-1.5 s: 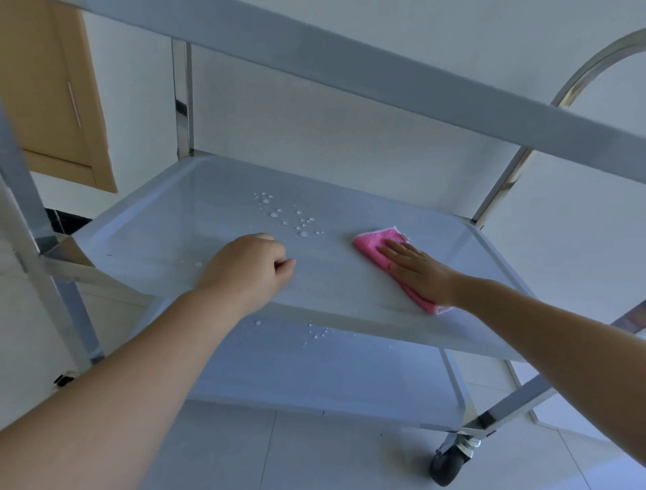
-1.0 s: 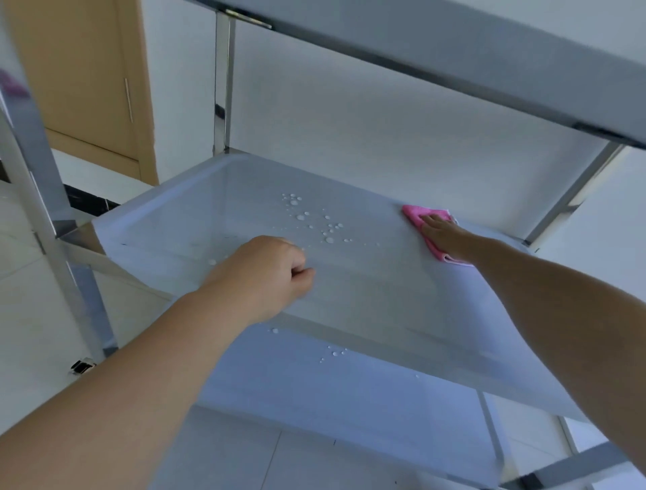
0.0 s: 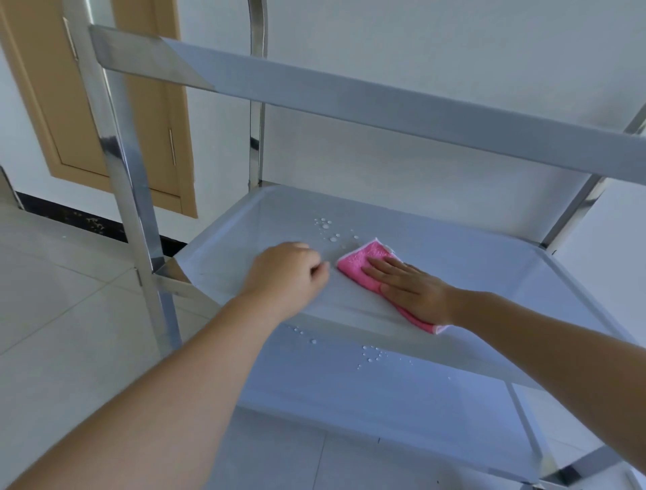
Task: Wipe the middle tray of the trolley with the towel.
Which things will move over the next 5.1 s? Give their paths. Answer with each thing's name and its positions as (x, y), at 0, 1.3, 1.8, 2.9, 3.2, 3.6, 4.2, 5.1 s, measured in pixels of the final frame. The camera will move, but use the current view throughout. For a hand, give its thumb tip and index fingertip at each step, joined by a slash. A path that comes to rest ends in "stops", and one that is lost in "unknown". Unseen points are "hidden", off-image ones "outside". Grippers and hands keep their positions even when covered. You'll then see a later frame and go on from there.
pink towel: (384, 279) (369, 225) (355, 217) (279, 276) (277, 278) (291, 230) (279, 201) (211, 268)
left hand: (322, 262)/(300, 277) (218, 255)/(227, 252) (219, 251)/(231, 245) (208, 260)/(218, 255) (144, 255)/(114, 264) (154, 254)/(117, 269) (149, 258)/(125, 274) (156, 250)/(121, 273)
right hand: (381, 284)/(366, 262) (367, 240)/(358, 214) (351, 236)/(335, 206) (276, 281)/(255, 257) (274, 282)/(253, 258) (284, 234)/(273, 220) (264, 211)/(258, 195) (196, 270)/(176, 247)

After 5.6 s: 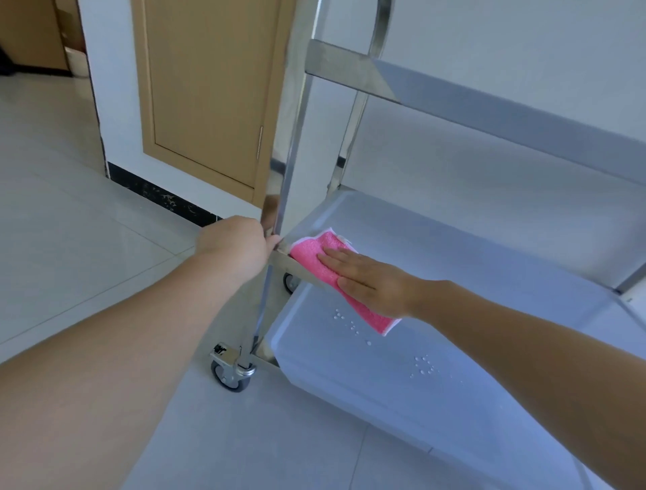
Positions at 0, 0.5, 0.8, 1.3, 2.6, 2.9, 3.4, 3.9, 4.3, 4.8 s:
pink towel: (340, 277) (428, 306) (477, 325) (503, 352) (478, 434) (481, 435) (488, 442) (526, 408) (532, 401) (545, 473)
left hand: (277, 228)/(249, 245) (367, 244)/(348, 264) (407, 254)/(383, 273) (434, 279)/(405, 295) (404, 400)/(403, 387) (403, 417)/(400, 392) (439, 440)/(435, 420) (438, 424)/(424, 433) (438, 423)/(433, 422) (433, 431)/(431, 438)
right hand: (337, 278)/(319, 252) (428, 306)/(408, 280) (471, 334)/(455, 298) (508, 368)/(481, 331) (469, 443)/(464, 413) (472, 442)/(464, 413) (482, 446)/(475, 417) (523, 431)/(515, 393) (524, 429)/(518, 385) (540, 487)/(537, 450)

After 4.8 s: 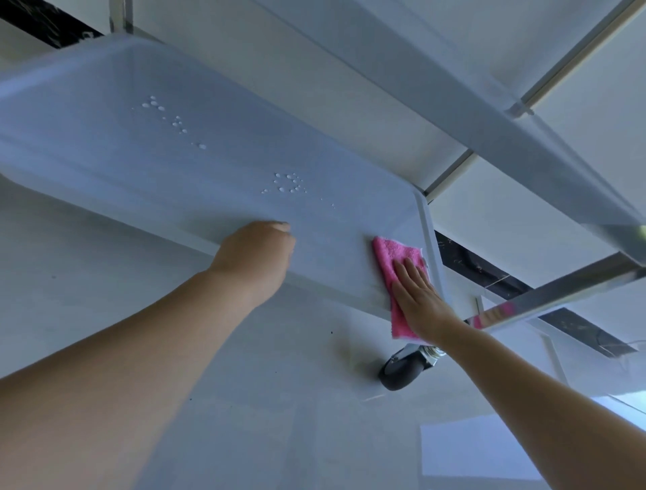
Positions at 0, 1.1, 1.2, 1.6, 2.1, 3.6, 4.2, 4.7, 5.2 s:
pink towel: (403, 283) (402, 192) (400, 193) (375, 213) (345, 246) (308, 173) (258, 211) (258, 187) (281, 125)
left hand: (278, 246)/(277, 256) (295, 237)/(291, 235) (296, 236)/(291, 236) (293, 242)/(292, 234) (280, 249)/(287, 239) (243, 220)/(251, 215) (153, 210)/(173, 187) (128, 169)/(134, 176) (115, 154)/(133, 160)
right hand: (395, 297)/(400, 263) (390, 215)/(387, 179) (389, 217)/(385, 179) (370, 244)/(363, 204) (340, 251)/(335, 222) (305, 203)/(293, 162) (254, 215)/(247, 189) (255, 186)/(244, 157) (280, 152)/(268, 114)

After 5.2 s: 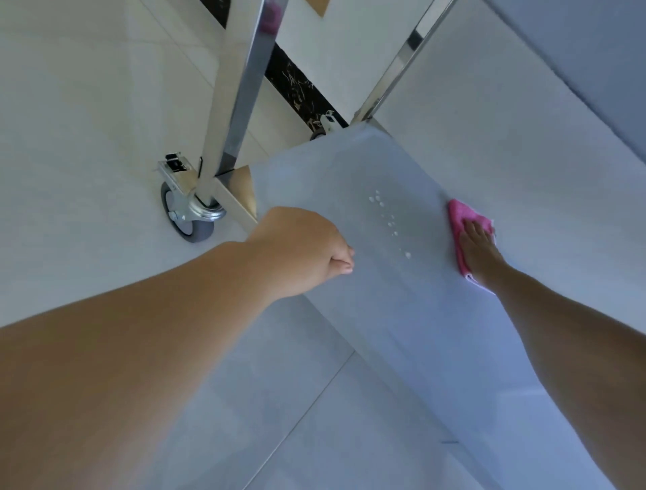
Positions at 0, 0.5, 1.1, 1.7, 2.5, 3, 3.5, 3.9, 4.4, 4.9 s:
pink towel: (472, 240) (429, 253) (391, 296) (409, 250) (412, 195) (364, 241) (382, 230) (407, 172) (364, 156) (320, 186)
left hand: (350, 255)/(355, 258) (346, 261)/(352, 263) (326, 256)/(332, 246) (301, 231)/(300, 245) (303, 230)/(313, 231) (295, 227)/(292, 234) (262, 182)/(268, 198) (274, 192)/(274, 193) (249, 206)/(292, 202) (194, 234)/(243, 213)
right hand: (458, 265)/(461, 225) (407, 274)/(421, 245) (378, 297)/(382, 259) (402, 259)/(403, 224) (400, 234)/(400, 176) (352, 240)/(357, 204) (372, 230)/(378, 197) (389, 198)/(393, 158) (347, 197)/(347, 139) (302, 221)/(299, 163)

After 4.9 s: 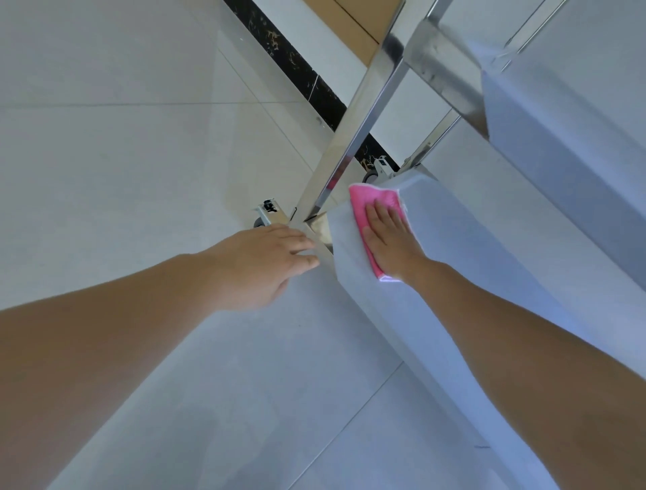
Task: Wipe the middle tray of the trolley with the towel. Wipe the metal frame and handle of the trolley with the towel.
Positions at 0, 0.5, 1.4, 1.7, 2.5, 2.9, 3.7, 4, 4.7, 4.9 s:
pink towel: (378, 226) (350, 258) hidden hidden hidden hidden hidden hidden hidden hidden
left hand: (296, 266)/(326, 251) (287, 256)/(311, 252) unknown
right hand: (361, 254)/(361, 208) (332, 269)/(321, 235) unknown

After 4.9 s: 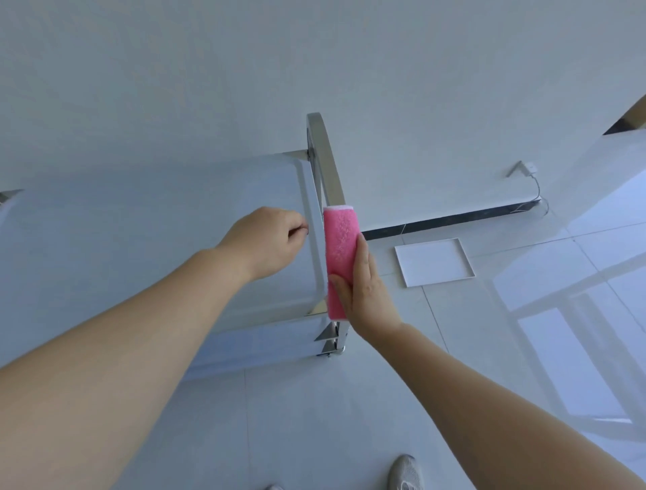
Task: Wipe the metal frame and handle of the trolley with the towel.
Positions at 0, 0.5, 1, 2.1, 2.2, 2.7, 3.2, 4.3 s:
pink towel: (342, 259) (350, 291) (365, 303) (346, 329) (351, 333) (342, 338) (345, 350) (446, 125)
left hand: (300, 225)/(300, 236) (325, 350)/(315, 353) (313, 345)/(305, 350) (318, 337)/(317, 339) (323, 349)/(323, 352) (319, 364)/(319, 369) (330, 364)/(328, 368) (432, 197)/(432, 212)
right hand: (333, 272)/(358, 230) (344, 303)/(360, 271) (363, 318)/(370, 293) (344, 331)/(343, 326) (350, 335)/(348, 326) (342, 336)/(340, 333) (345, 347)/(342, 348) (447, 108)/(441, 124)

